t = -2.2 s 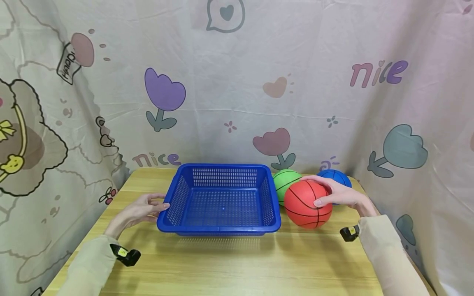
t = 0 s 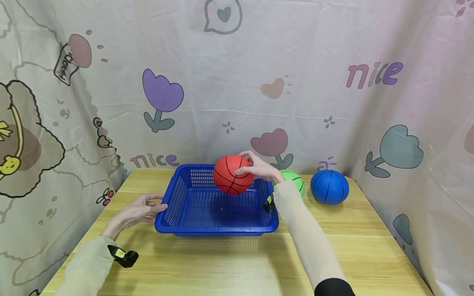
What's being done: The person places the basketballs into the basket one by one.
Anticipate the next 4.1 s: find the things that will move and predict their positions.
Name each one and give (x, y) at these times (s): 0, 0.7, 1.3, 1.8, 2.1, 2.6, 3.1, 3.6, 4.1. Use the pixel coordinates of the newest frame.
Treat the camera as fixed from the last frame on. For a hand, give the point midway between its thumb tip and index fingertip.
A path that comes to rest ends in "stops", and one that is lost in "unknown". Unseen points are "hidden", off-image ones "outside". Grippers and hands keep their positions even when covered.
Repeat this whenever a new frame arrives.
red basketball: (233, 175) (215, 177) (206, 184) (204, 187) (204, 188) (203, 188) (201, 189) (199, 191) (197, 189)
right hand: (233, 164) (215, 167) (204, 174) (201, 177) (201, 178) (199, 178) (198, 178) (195, 182) (196, 178)

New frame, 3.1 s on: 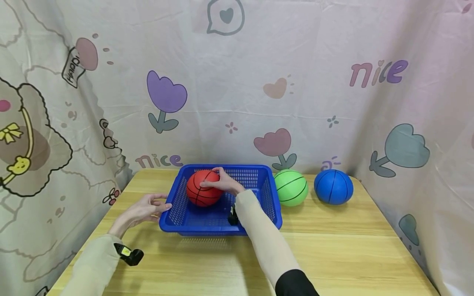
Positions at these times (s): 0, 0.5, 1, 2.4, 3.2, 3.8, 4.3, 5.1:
right hand: (201, 178) (199, 182) (200, 178) (199, 181) (214, 170) (284, 162) (285, 171) (289, 174)

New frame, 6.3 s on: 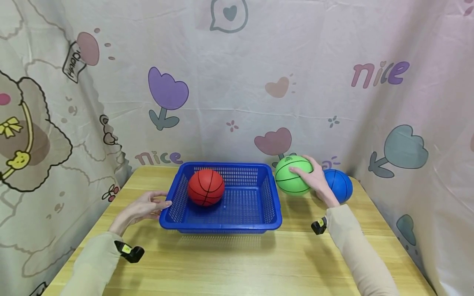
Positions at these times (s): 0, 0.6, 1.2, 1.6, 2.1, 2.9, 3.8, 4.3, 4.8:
green basketball: (294, 175) (285, 172) (262, 184) (251, 191) (242, 198) (237, 202) (229, 204) stops
right hand: (294, 161) (285, 158) (258, 170) (246, 178) (236, 184) (233, 190) (227, 194) (223, 194) (223, 193)

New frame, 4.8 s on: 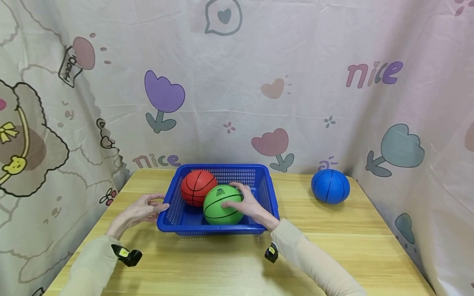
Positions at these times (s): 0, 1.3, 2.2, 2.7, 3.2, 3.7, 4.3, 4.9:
right hand: (220, 195) (221, 198) (248, 174) (328, 164) (333, 172) (338, 175) (341, 181) (342, 182)

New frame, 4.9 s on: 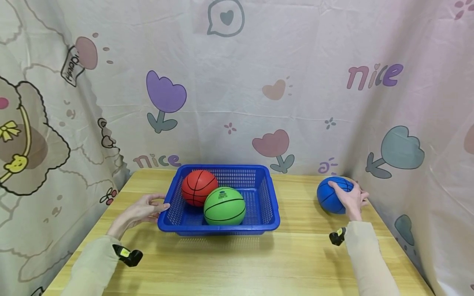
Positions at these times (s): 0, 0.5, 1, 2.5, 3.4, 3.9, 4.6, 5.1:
blue basketball: (336, 195) (335, 192) (323, 183) (273, 168) (255, 172) (252, 175) (250, 177) (250, 178)
right hand: (342, 183) (342, 180) (329, 170) (275, 157) (254, 162) (249, 164) stops

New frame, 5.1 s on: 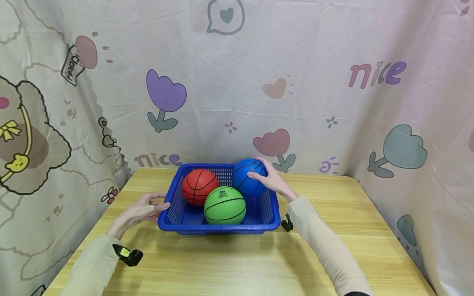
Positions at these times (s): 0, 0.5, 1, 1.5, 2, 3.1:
right hand: (248, 166) (248, 168) (248, 171) (248, 174) (248, 174) (248, 179)

